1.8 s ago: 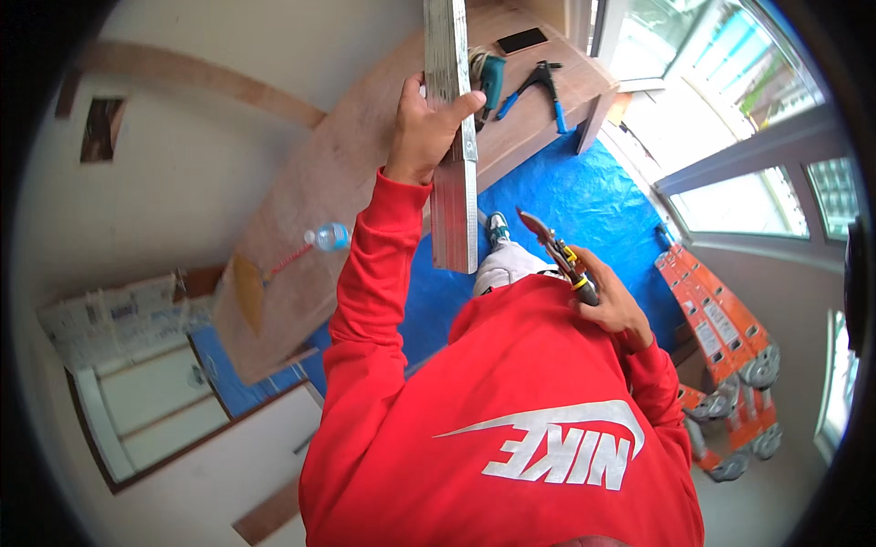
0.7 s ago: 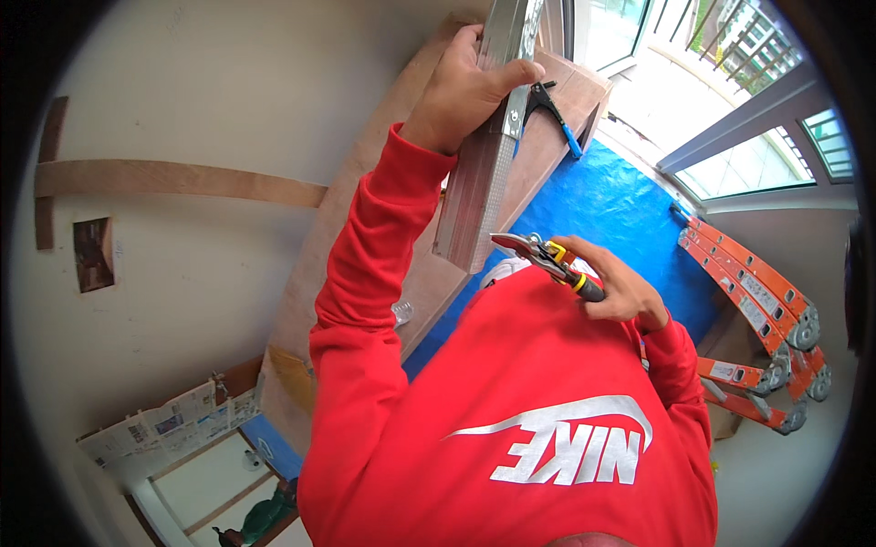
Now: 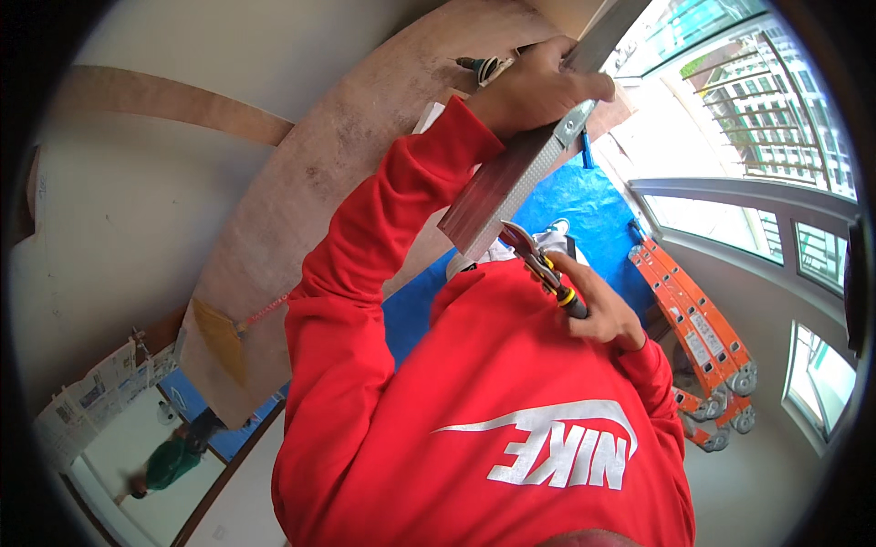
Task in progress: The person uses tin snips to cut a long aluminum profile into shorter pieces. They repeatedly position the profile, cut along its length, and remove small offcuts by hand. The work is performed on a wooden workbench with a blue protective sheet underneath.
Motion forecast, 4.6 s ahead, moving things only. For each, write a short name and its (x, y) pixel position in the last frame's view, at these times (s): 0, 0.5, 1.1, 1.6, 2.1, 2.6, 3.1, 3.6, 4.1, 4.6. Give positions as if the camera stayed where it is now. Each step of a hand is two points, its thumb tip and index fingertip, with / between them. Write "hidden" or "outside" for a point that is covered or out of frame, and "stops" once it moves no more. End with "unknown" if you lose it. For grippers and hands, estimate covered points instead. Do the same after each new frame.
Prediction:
long silver aluminum profile: (554, 109) (609, 96) (655, 121) (314, 254) (171, 351) (180, 375) (250, 340) (308, 332) (393, 324) (464, 312)
yellow and black tin snips: (543, 268) (564, 269) (603, 281) (504, 361) (368, 390) (333, 397) (366, 347) (363, 330) (484, 347) (608, 279)
left hand: (612, 94)/(592, 75) (633, 107)/(614, 75) (699, 111)/(666, 85) (452, 400)/(364, 346) (318, 456)/(282, 427) (323, 440)/(282, 418) (314, 437)/(285, 409) (342, 440)/(319, 394) (392, 435)/(382, 383) (470, 426)/(441, 382)
right hand: (566, 321)/(539, 255) (580, 323)/(557, 252) (627, 326)/(596, 266) (550, 360)/(515, 322) (403, 409)/(370, 372) (374, 409)/(343, 374) (394, 379)/(366, 338) (377, 404)/(337, 342) (493, 444)/(422, 367) (598, 385)/(518, 308)

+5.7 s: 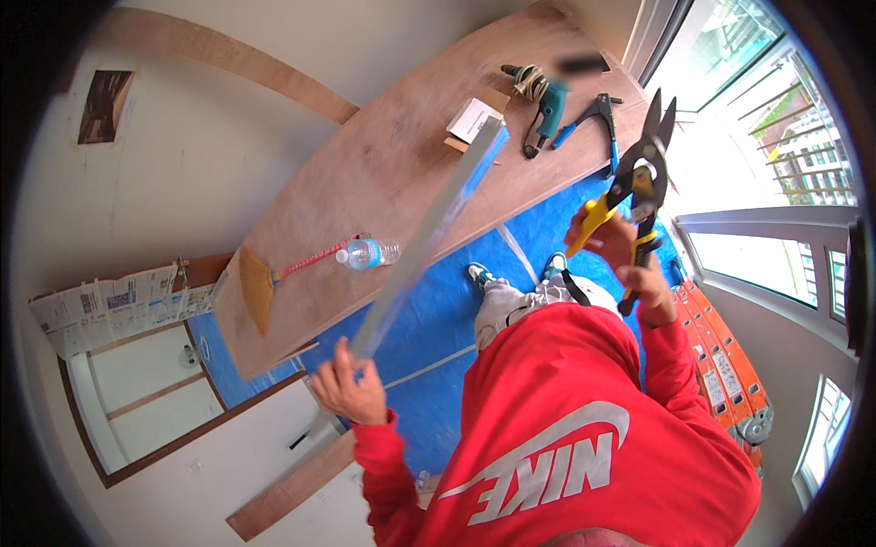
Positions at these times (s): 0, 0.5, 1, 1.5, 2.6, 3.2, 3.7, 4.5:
long silver aluminum profile: (411, 267) (346, 153) (425, 102) (419, 184) (363, 158) (381, 155) (414, 146) (401, 158)
yellow and black tin snips: (637, 189) (510, 102) (482, 70) (468, 145) (401, 294) (394, 297) (397, 295) (401, 301)
left hand: (352, 358)/(342, 338) (300, 128)/(315, 101) (431, 34)/(453, 27) (418, 211)/(432, 185) (367, 95)/(388, 114) (376, 118)/(413, 119) (421, 107)/(457, 98) (403, 122)/(436, 124)
right hand: (624, 279)/(582, 205) (555, 208)/(507, 147) (487, 192)/(431, 106) (447, 213)/(446, 161) (423, 359)/(408, 298) (410, 355)/(398, 289) (410, 354)/(395, 291) (412, 359)/(399, 299)

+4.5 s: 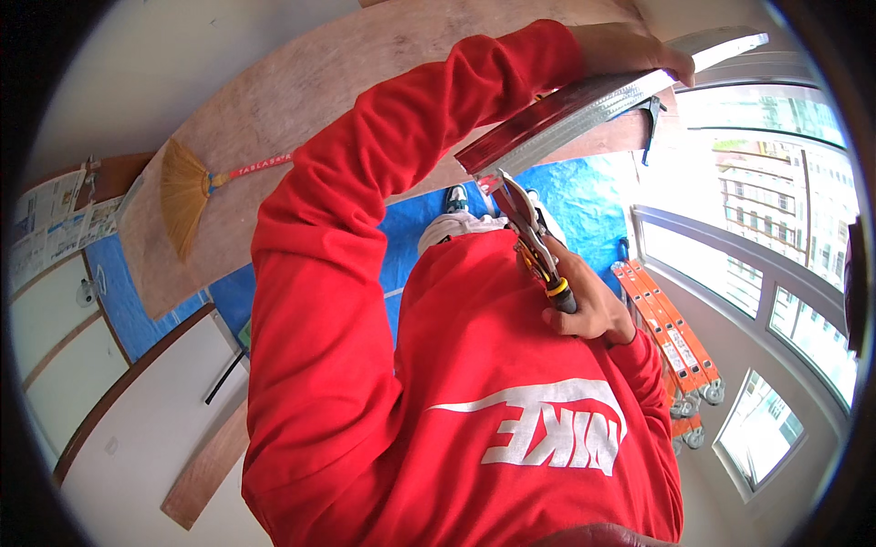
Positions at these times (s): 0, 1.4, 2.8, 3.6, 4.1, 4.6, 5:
long silver aluminum profile: (616, 90) (602, 86) (579, 82) (565, 74) (558, 77) (561, 82) (566, 87)
left hand: (692, 88)/(674, 93) (681, 73)/(657, 46) (641, 73)/(620, 7) (612, 75)/(590, 17) (616, 70)/(600, 6) (625, 70)/(597, 9) (627, 78)/(600, 7)
right hand: (549, 318)/(525, 238) (551, 309)/(529, 259) (561, 322)/(551, 285) (560, 300)/(553, 274) (556, 303)/(549, 269) (583, 299)/(568, 266) (581, 302)/(565, 273)

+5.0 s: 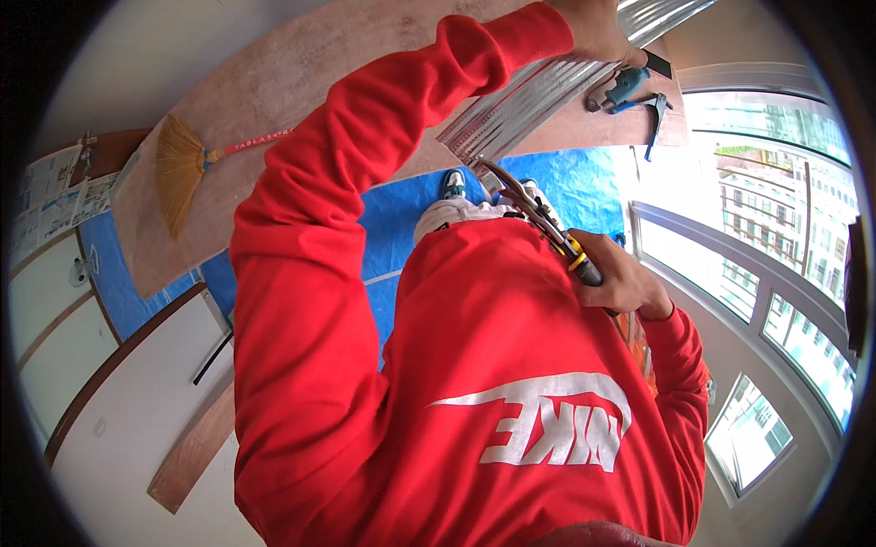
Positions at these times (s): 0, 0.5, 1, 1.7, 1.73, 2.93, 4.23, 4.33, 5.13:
long silver aluminum profile: (575, 71) (578, 75) (577, 78) (575, 86) (574, 86) (573, 79) (578, 84) (578, 89) (562, 73)
yellow and black tin snips: (545, 222) (546, 224) (545, 227) (534, 232) (533, 232) (526, 219) (533, 242) (533, 243) (528, 224)
left hand: (638, 67)/outside (642, 64)/(617, 0) (641, 70)/outside (636, 77)/(618, 6) (637, 77)/(618, 6) (618, 66)/(606, 19) (639, 60)/(638, 18) (640, 62)/(642, 24) (626, 34)/(622, 4)
right hand: (580, 290)/(564, 260) (581, 303)/(564, 262) (576, 298)/(560, 259) (563, 308)/(547, 275) (563, 309)/(547, 276) (559, 291)/(547, 264) (565, 314)/(549, 282) (565, 313)/(548, 282) (555, 293)/(538, 251)

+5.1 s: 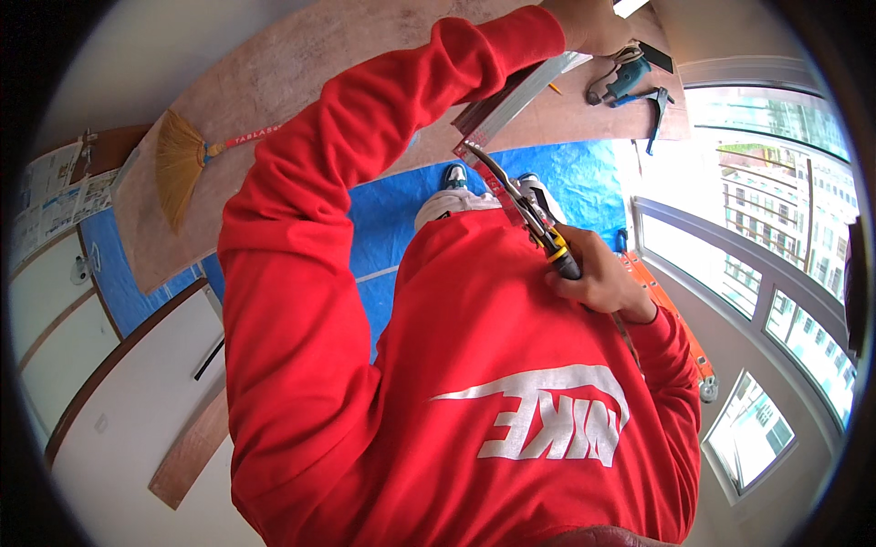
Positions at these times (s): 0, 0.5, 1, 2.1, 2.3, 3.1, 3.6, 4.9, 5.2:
long silver aluminum profile: (561, 62) (555, 58) (561, 82) (582, 61) (576, 37) hidden hidden (582, 27) (581, 27)
yellow and black tin snips: (528, 213) (543, 225) (534, 228) (524, 171) (514, 169) (514, 172) (530, 172) (558, 173) (551, 170)
left hand: (625, 23)/outside (623, 3)/outside (618, 47)/(614, 9) (599, 26)/outside (593, 27)/outside (582, 2)/outside outside (649, 0)/outside (646, 2)/outside
right hand: (556, 283)/(539, 241) (571, 297)/(553, 267) (558, 296)/(563, 276) (537, 217)/(554, 217) (541, 222)/(549, 214) (541, 234)/(548, 212) (548, 233)/(565, 206) (579, 242)/(580, 209) (580, 239)/(580, 207)

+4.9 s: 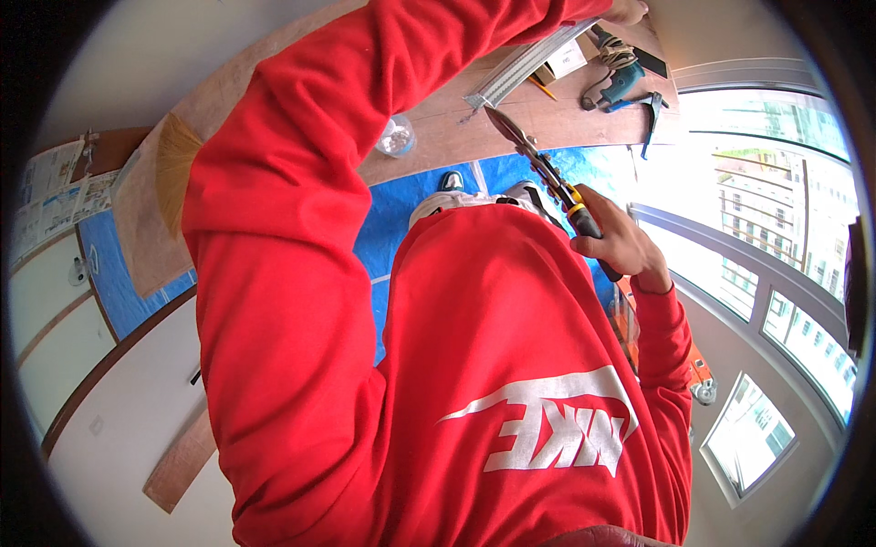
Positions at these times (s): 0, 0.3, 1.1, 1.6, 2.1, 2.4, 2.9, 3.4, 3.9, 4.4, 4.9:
long silver aluminum profile: (575, 33) (574, 33) (585, 52) (609, 60) (622, 43) (559, 45) (537, 38) (540, 23) (586, 26) (650, 20) (701, 72)
yellow and black tin snips: (552, 175) (544, 172) (542, 162) (544, 159) (510, 174) (568, 178) (576, 190) (571, 202) (587, 195) (651, 188) (687, 219)
left hand: (640, 4)/outside (637, 6)/outside (642, 36)/(626, 25) (656, 46)/(642, 32) (663, 38)/(643, 16) (611, 14)/(585, 13) outside outside outside outside (758, 25)/(744, 21)
right hand: (573, 242)/(573, 211) (574, 239)/(573, 209) (583, 231)/(582, 205) (581, 223)/(575, 188) (555, 223)/(554, 196) (575, 231)/(580, 198) (567, 247)/(576, 200) (573, 267)/(572, 202) (594, 265)/(580, 196) (660, 251)/(647, 194) (709, 267)/(688, 225)

